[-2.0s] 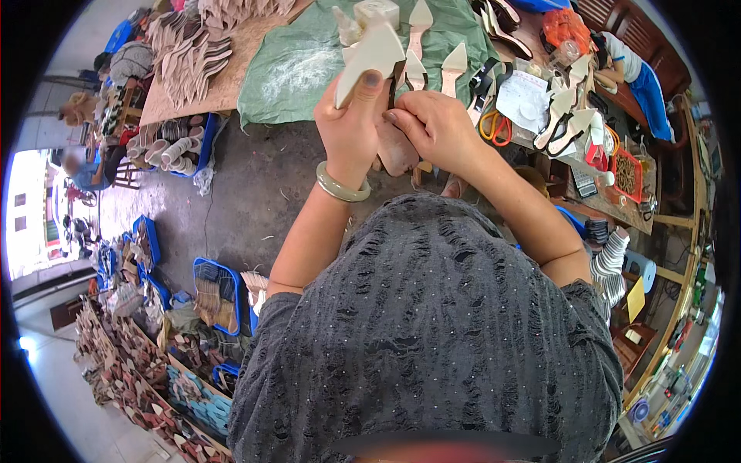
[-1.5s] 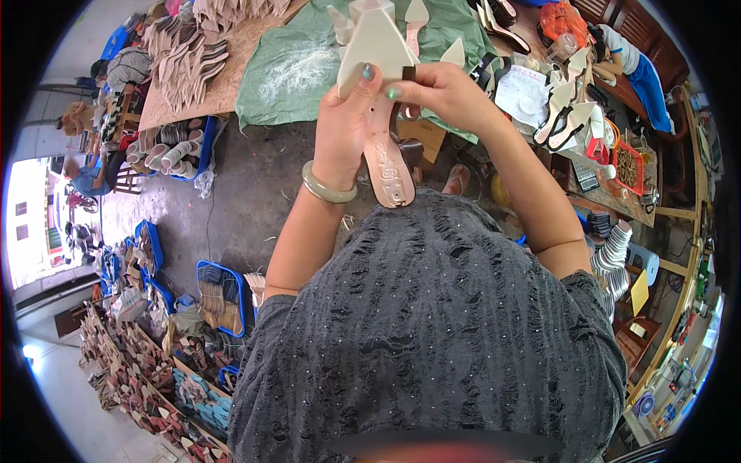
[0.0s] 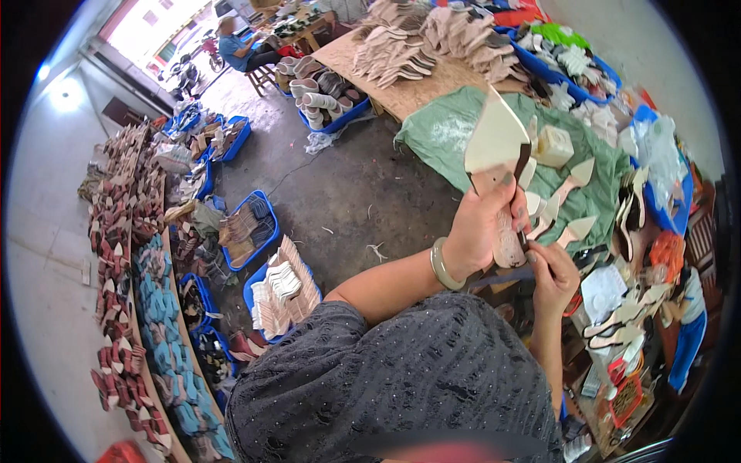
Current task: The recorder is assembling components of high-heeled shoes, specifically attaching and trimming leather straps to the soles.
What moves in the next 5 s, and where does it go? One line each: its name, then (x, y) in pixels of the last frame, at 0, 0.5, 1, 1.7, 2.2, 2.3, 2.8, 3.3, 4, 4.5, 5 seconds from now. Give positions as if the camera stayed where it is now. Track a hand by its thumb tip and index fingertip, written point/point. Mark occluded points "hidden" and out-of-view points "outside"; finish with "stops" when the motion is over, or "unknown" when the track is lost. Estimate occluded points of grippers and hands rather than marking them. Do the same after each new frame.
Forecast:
pink insole with pointed cream toe: (498, 179) (494, 178) (514, 198) (526, 235) (534, 221) (531, 220) (528, 206) (524, 217) (516, 207) (506, 201) (504, 203)
long brown leather strap: (523, 241) (517, 237) (544, 267) (539, 247) (579, 246) (575, 242) (550, 209) (549, 212) (521, 201) (532, 217) (529, 228)
left hand: (508, 175)/(513, 185) (504, 180)/(510, 187) (507, 256)/(510, 233) (517, 242)/(520, 230) (551, 232)/(548, 231) (556, 224)/(553, 226) (539, 157)/(554, 163) (542, 175)/(543, 171) (522, 154)/(529, 136) (520, 187)/(528, 190) (523, 198)/(525, 202)
right hand: (529, 254)/(531, 244) (517, 252)/(520, 242) (547, 247)/(549, 243) (549, 224)/(540, 207) (588, 211)/(592, 198) (585, 210)/(590, 200) (553, 200)/(556, 187) (536, 201)/(535, 189) (521, 216)/(527, 206) (532, 207)/(528, 196) (534, 229)/(525, 230)

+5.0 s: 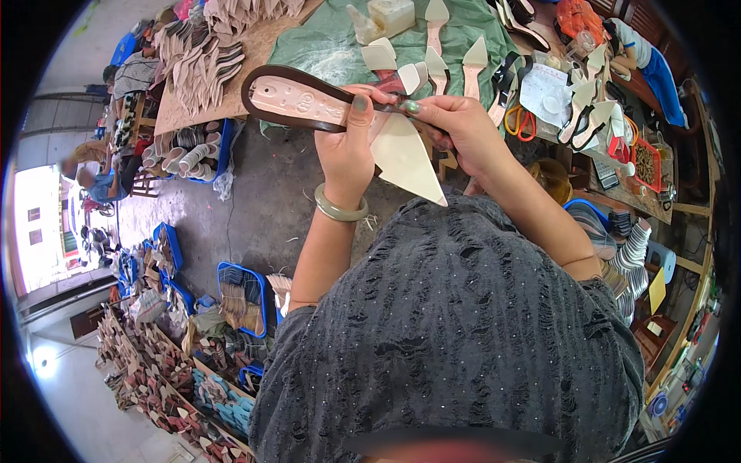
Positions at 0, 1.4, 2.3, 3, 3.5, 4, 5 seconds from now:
pink insole with pointed cream toe: (353, 119) (370, 128) (350, 55) (513, 121) (511, 141) (514, 144) (507, 119)
long brown leather strap: (408, 112) (444, 125) (544, 97) (579, 189) (570, 164) (568, 162) (564, 156)
orange-handled scissors: (521, 118) (521, 118) (521, 118) (521, 118) (521, 118) (540, 143) (587, 222)
left hand: (364, 97)/(375, 96) (395, 126)/(404, 110) (359, 52)/(375, 37) (524, 129)/(536, 122) (519, 154)/(525, 148) (518, 157)/(525, 147) (511, 130)/(519, 128)
right hand: (412, 110)/(406, 117) (413, 126)/(400, 122) (593, 187)/(592, 175) (634, 276)/(639, 269) (528, 143)/(529, 140) (517, 135)/(526, 119) (604, 235)/(584, 195)

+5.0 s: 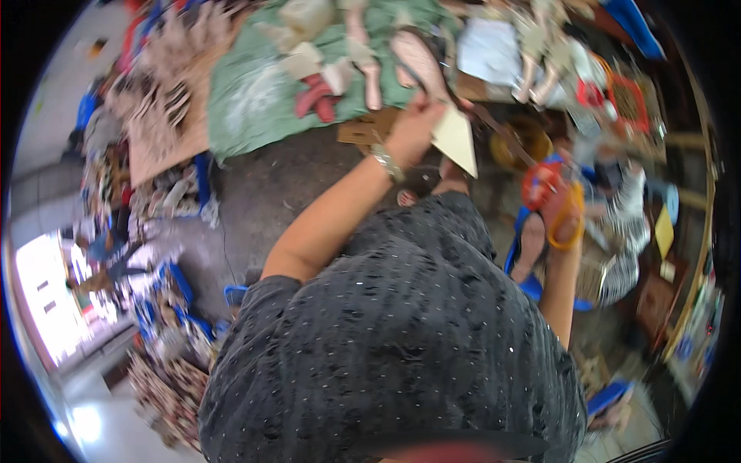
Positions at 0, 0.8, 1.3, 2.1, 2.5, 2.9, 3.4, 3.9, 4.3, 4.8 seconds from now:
pink insole with pointed cream toe: (438, 95) (493, 166) (466, 134) (481, 139) (497, 159) (469, 135) (426, 75) (396, 69) (411, 85) (392, 105)
long brown leather strap: (498, 130) (556, 182) (544, 181) (551, 170) (554, 180) (568, 186) stops
orange-handled scissors: (553, 197) (471, 214) (467, 179) (465, 173) (464, 182) (475, 169) (461, 90) (469, 86) stops
left hand: (445, 107)/(455, 102) (448, 145)/(457, 122) (438, 139)/(445, 122) (438, 147)/(443, 124) (441, 154)/(446, 131) (427, 133)/(430, 120) (410, 113)/(416, 104) (398, 108)/(404, 105) (412, 113)/(416, 108) (389, 99)/(403, 91)
right hand: (577, 209)/(550, 163) (450, 194)/(470, 170) (449, 188)/(461, 179) (446, 184)/(455, 168) (441, 193)/(453, 168) (457, 169)/(466, 167) (459, 93)/(473, 86) (430, 97)/(425, 104) (436, 114)/(429, 117) (416, 123)/(413, 144)

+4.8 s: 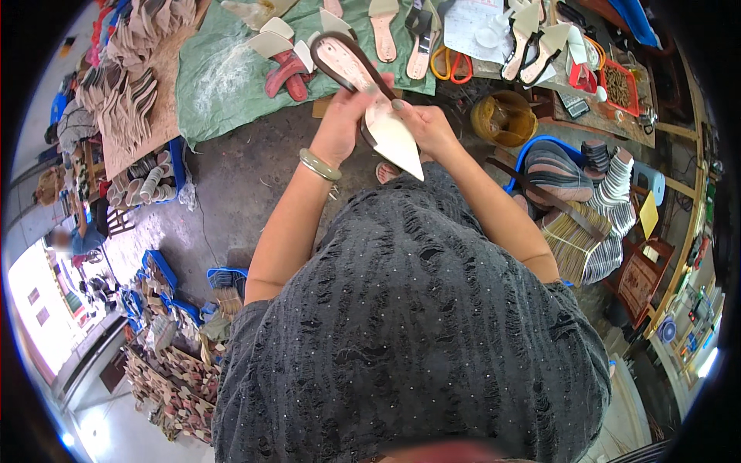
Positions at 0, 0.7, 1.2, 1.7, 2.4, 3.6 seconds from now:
pink insole with pointed cream toe: (370, 102) (353, 78) (355, 20) (340, 23) (351, 17) (351, 17)
pink insole with pointed cream toe: (383, 25) (383, 25) (383, 25) (383, 25) (382, 21) (372, 64)
left hand: (365, 82)/(380, 71) (376, 52)/(401, 79) (378, 63)/(372, 52) (360, 65)/(334, 53) (389, 46)/(376, 44) (336, 59)/(362, 52)
right hand: (394, 104)/(391, 125) (393, 59)/(377, 62) (401, 118)/(400, 86) (433, 138)/(429, 125) (437, 116)/(433, 112) (391, 104)/(382, 104)

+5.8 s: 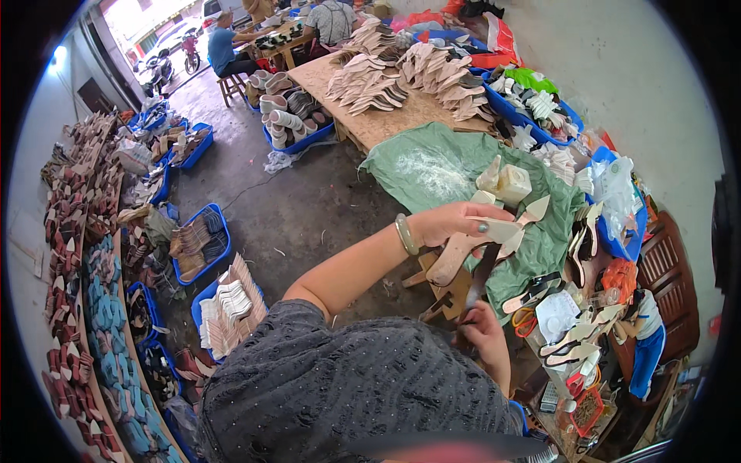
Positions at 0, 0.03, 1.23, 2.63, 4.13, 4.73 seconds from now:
pink insole with pointed cream toe: (469, 243) (468, 243) (543, 296) (577, 274) (577, 305) (572, 293)
long brown leather strap: (480, 278) (480, 278) (554, 326) (567, 286) (582, 290) (563, 280)
left hand: (487, 230)/(511, 219) (486, 235)/(511, 224) (559, 257)/(564, 252) (586, 240)/(587, 238) (586, 293)/(592, 259) (580, 279)/(590, 259)
right hand: (474, 324)/(485, 300) (471, 326)/(479, 301) (582, 320)/(583, 312) (591, 265)/(590, 258) (595, 289)/(595, 280) (576, 289)/(578, 278)

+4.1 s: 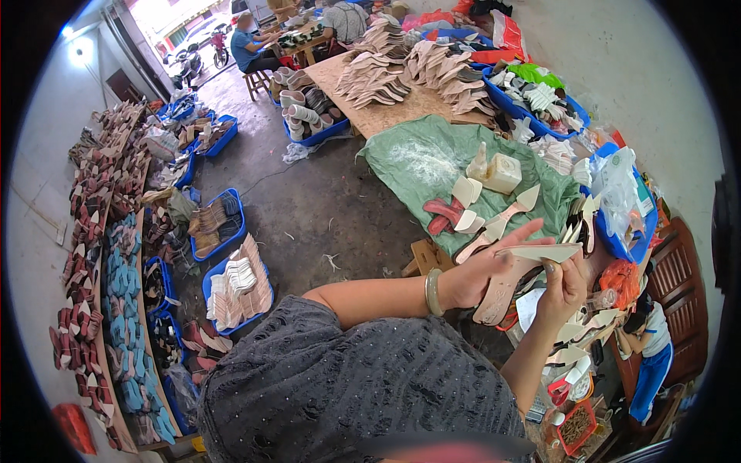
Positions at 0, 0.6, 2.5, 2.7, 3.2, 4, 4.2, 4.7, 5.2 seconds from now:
pink insole with pointed cream toe: (515, 272) (503, 255) (494, 265) (490, 262) (483, 260) (498, 248) (497, 252) (495, 195) (474, 180)
long brown leather strap: (544, 269) (523, 257) (500, 280) (493, 283) (480, 292) (506, 260) (505, 267) (506, 242) (500, 231)
left hand: (515, 252)/(542, 226) (501, 233)/(536, 223) (509, 256)/(525, 250) (508, 250)/(526, 242) (505, 249)/(523, 239) (502, 263)/(520, 244) (505, 262)/(521, 256) (502, 201)/(510, 212) (486, 177)/(491, 184)
right hand: (545, 259)/(547, 249) (530, 263)/(532, 250) (509, 264)/(498, 279) (505, 263)/(498, 272) (506, 260)/(506, 253) (522, 248)/(525, 240) (521, 250)/(522, 244) (507, 248)/(520, 225) (506, 245)/(506, 233)

